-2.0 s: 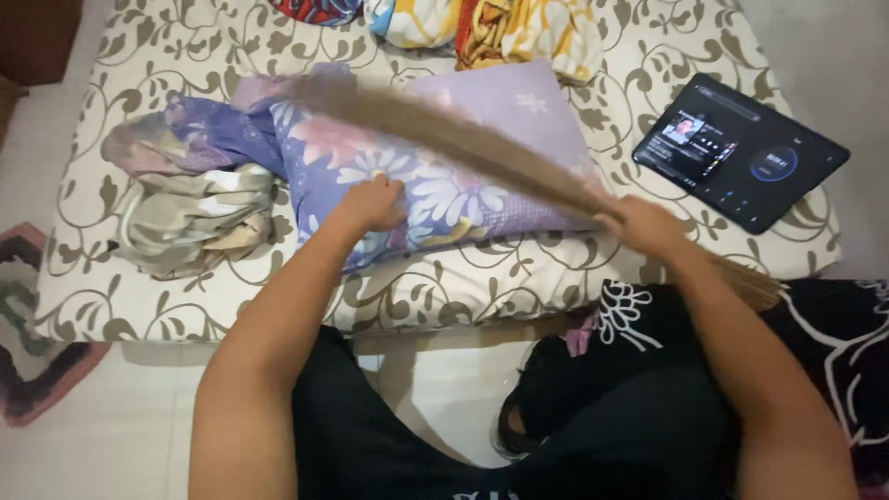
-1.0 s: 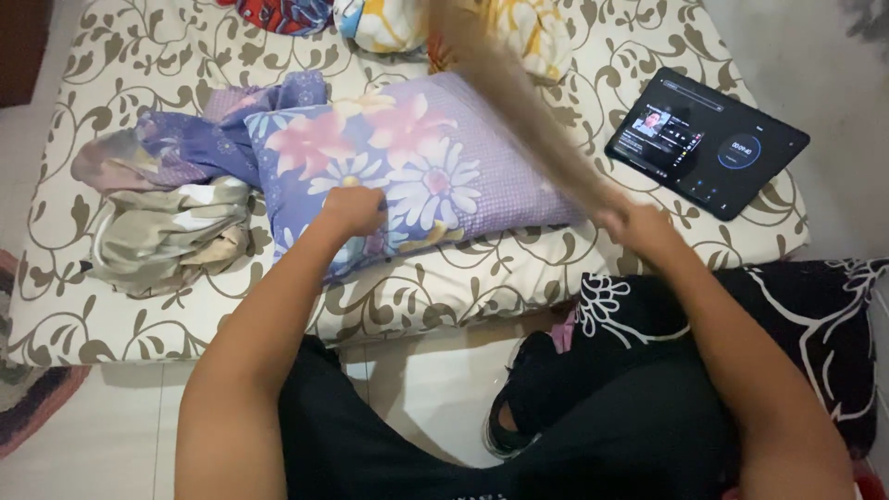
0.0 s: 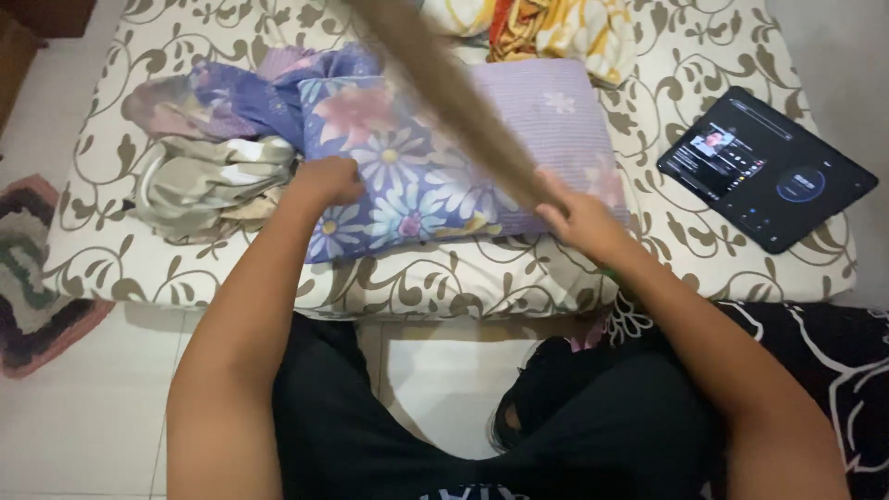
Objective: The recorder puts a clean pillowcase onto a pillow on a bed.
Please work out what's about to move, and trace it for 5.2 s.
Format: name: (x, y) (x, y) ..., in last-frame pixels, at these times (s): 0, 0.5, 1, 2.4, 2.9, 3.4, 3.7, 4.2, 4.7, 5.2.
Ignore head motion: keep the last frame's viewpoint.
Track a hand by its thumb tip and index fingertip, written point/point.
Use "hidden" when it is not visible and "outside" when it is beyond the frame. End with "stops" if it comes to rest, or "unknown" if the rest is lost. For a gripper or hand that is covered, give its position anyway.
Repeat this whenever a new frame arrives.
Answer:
brown stick broom: (465, 118) (383, 133) (438, 122) (672, 112) (655, 115) (556, 112) (532, 103) (399, 130) (417, 119) (525, 123)
lilac floral pillow: (458, 156) (458, 156) (458, 156) (477, 149) (474, 145) (466, 150) (458, 156) stops
left hand: (358, 186)/(352, 177) (338, 229)/(328, 237) (389, 219)/(377, 224) (450, 201)/(462, 172) (449, 195)/(458, 170) (431, 198)/(433, 178) (397, 198)/(397, 186) (356, 190)/(350, 188) (352, 211)/(345, 214) (397, 190)/(393, 189)
right hand: (540, 212)/(540, 170) (509, 242)/(491, 181) (548, 235)/(531, 177) (677, 247)/(706, 187) (668, 249)/(682, 190) (620, 248)/(620, 183) (598, 218)/(595, 155) (525, 227)/(501, 169) (528, 220)/(505, 160) (591, 236)/(583, 170)

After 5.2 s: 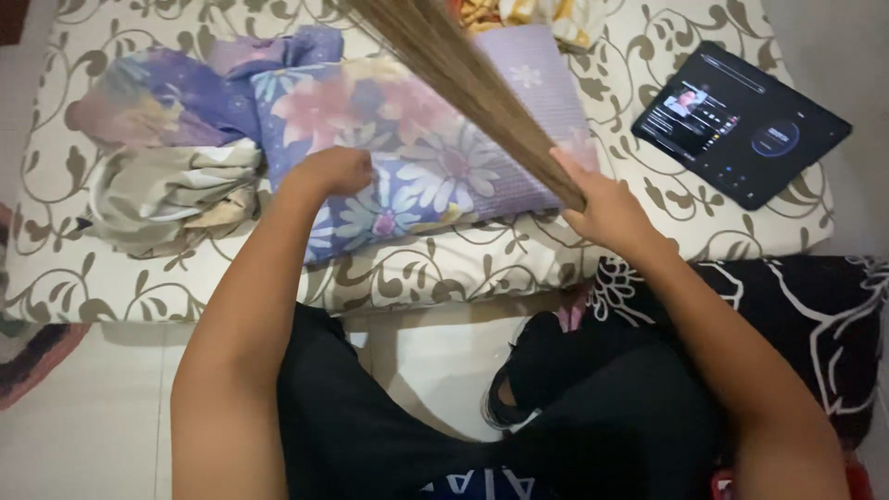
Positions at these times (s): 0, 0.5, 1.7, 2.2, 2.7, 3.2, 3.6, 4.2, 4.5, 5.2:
brown stick broom: (486, 104) (545, 98) (589, 98) stops
lilac floral pillow: (424, 142) (430, 136) (427, 126) (414, 131) (418, 176) (439, 188) (423, 204) (412, 231) (408, 234) (391, 228)
left hand: (364, 182)/(360, 180) (405, 180)/(406, 151) (372, 208)/(373, 149) (346, 211)/(341, 174) (408, 229)/(407, 210) (366, 179)/(346, 141) (368, 217)/(358, 211) (343, 202)/(325, 176) (335, 247)/(326, 226) (303, 138)/(265, 114)
right hand: (568, 215)/(554, 146) (614, 216)/(606, 153) (620, 158)/(649, 116) (509, 179)/(531, 127) (535, 105)/(547, 87) (498, 153)/(556, 124) (495, 123)/(510, 90) (477, 176)/(482, 129) (481, 201)/(489, 166) (356, 211)/(343, 169)

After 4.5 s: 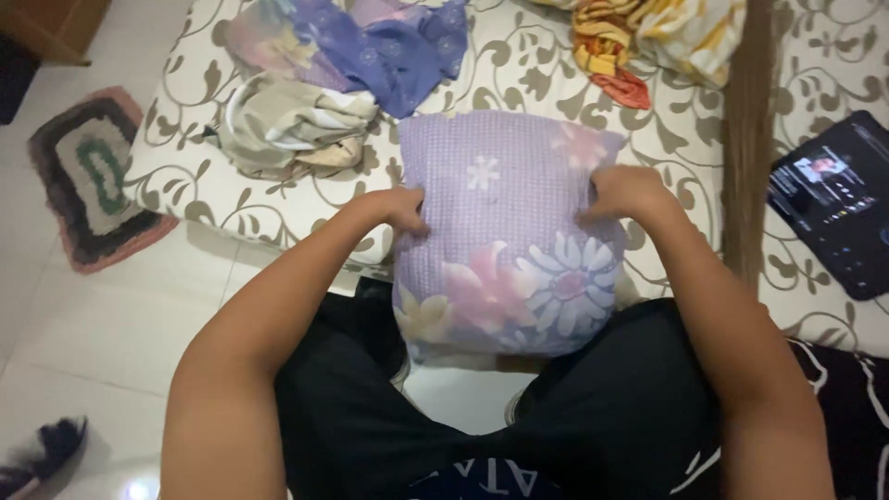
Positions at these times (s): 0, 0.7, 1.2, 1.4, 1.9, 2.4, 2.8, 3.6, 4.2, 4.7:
blue-purple floral pillowcase: (354, 46) (351, 50) (362, 42) (404, 37) (503, 63) (505, 66) (521, 55) (529, 96) (554, 72) (556, 83)
left hand: (422, 232)/(416, 210) (416, 123)/(388, 94) (412, 55)/(414, 50) (473, 29)/(481, 33) (442, 1)/(443, 2) (486, 16)/outside outside (465, 40)/(466, 40) (418, 63)/(429, 25) (526, 101)/(540, 57)
right hand: (578, 228)/(593, 196) (456, 204)/(454, 162) (462, 202)/(464, 155) (470, 138)/(517, 77) (546, 114)/(545, 88) (534, 138)/(551, 92) (546, 100)/(552, 111) (539, 136)/(549, 103) (651, 102)/(648, 58) (532, 153)/(599, 62)

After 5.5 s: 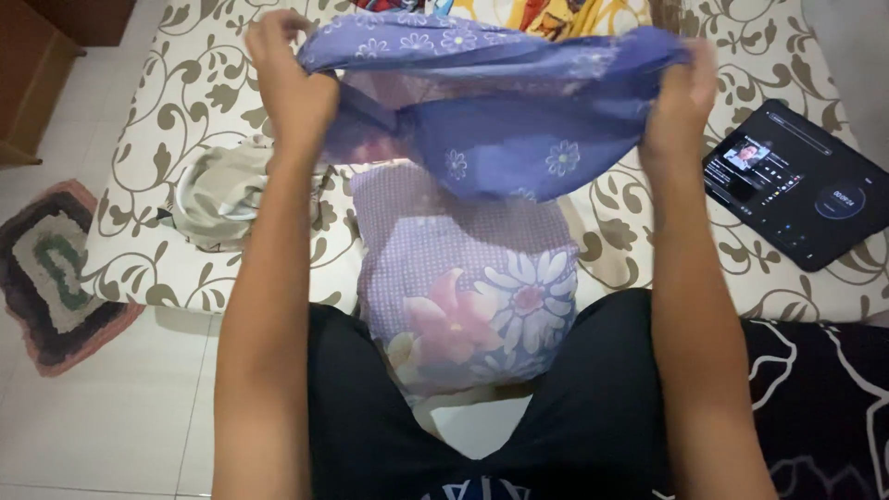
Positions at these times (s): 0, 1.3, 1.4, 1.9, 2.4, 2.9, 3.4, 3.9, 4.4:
blue-purple floral pillowcase: (486, 100) (466, 111) (470, 119) (510, 180) (500, 216) (490, 215) (504, 173) (536, 182) (479, 38)
left hand: (309, 62)/(286, 17) (392, 77)/(383, 78) (396, 94)/(416, 81) (408, 160)/(399, 182) (455, 207)/(473, 165) (448, 208)/(432, 174) (404, 90)/(410, 78) (346, 136)/(333, 114) outside
right hand: (673, 72)/(677, 43) (518, 134)/(508, 119) (540, 149)/(539, 146) (668, 127)/(630, 141) (528, 279)/(536, 192) (560, 201)/(558, 193) (648, 147)/(640, 119) (723, 152)/(696, 143) (733, 34)/outside

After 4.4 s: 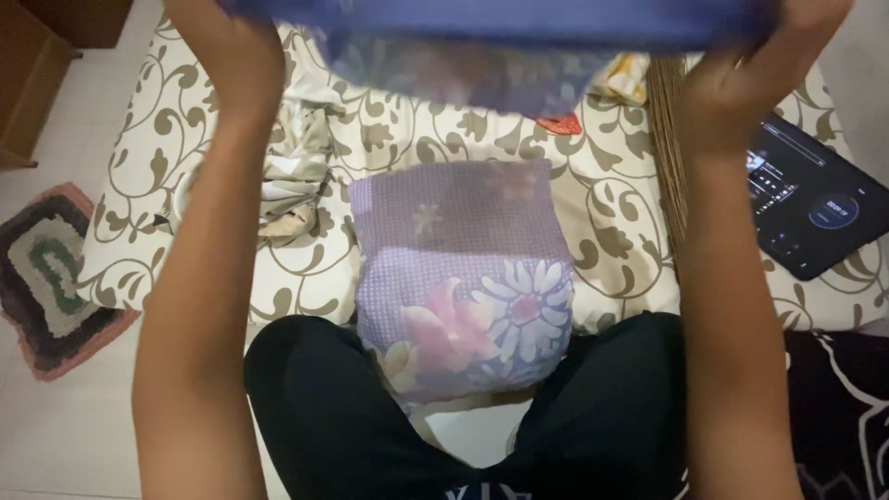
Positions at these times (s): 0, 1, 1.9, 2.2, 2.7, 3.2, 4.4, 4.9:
lilac floral pillow: (463, 278) (456, 280) (447, 272) (451, 273) (441, 274) (449, 270) (468, 266) (461, 269)
blue-purple floral pillowcase: (479, 42) (453, 117) (443, 124) (447, 121) (444, 120) (455, 115) (441, 128) (445, 132)
left hand: outside (338, 151)/(337, 147) (322, 126)/(326, 141) (325, 149)/(324, 162) (384, 153)/(389, 158) (369, 212)/(374, 163) (452, 138)/(445, 140) (447, 188)/(454, 159)
right hand: (739, 38)/(754, 3) (418, 214)/(414, 205) (440, 229)/(420, 186) (443, 229)/(414, 181) (424, 210)/(408, 194) (421, 160)/(417, 136) (473, 198)/(489, 157) (480, 155)/(481, 145)

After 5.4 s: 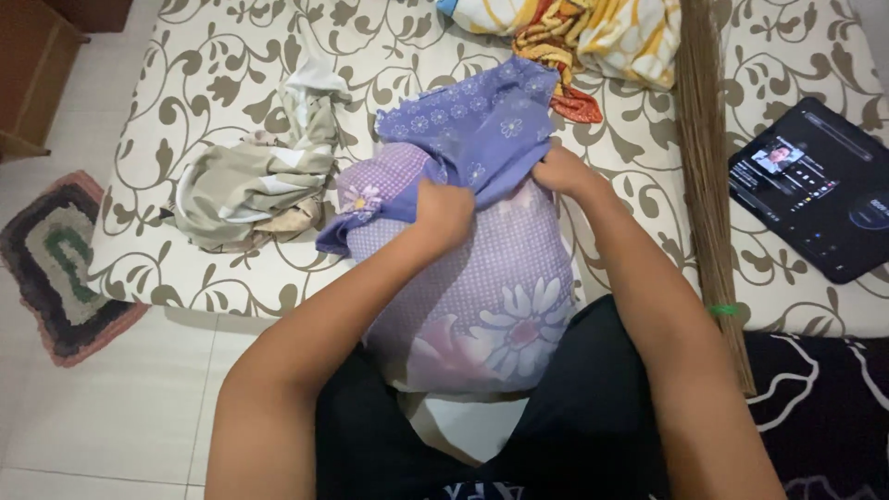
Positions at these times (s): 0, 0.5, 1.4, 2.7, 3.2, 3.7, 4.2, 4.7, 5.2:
lilac floral pillow: (469, 271) (465, 278) (471, 264) (493, 267) (496, 262) (484, 256) (487, 260) (482, 252) (470, 248)
blue-purple floral pillowcase: (458, 146) (456, 156) (470, 130) (507, 128) (509, 125) (489, 139) (476, 148) (428, 158) (458, 143)
left hand: (460, 215)/(459, 214) (417, 248)/(413, 242) (452, 167)/(467, 141) (422, 175)/(420, 154) (408, 196)/(401, 168) (399, 230)/(402, 227) (524, 238)/(529, 198) (492, 152)/(515, 105) (529, 205)/(532, 193)
right hand: (520, 164)/(511, 154) (510, 217)/(519, 180) (527, 111)/(526, 98) (465, 215)/(473, 179) (455, 154)/(464, 138) (457, 179)/(452, 163) (542, 164)/(548, 155) (500, 165)/(508, 137) (503, 150)/(510, 141)

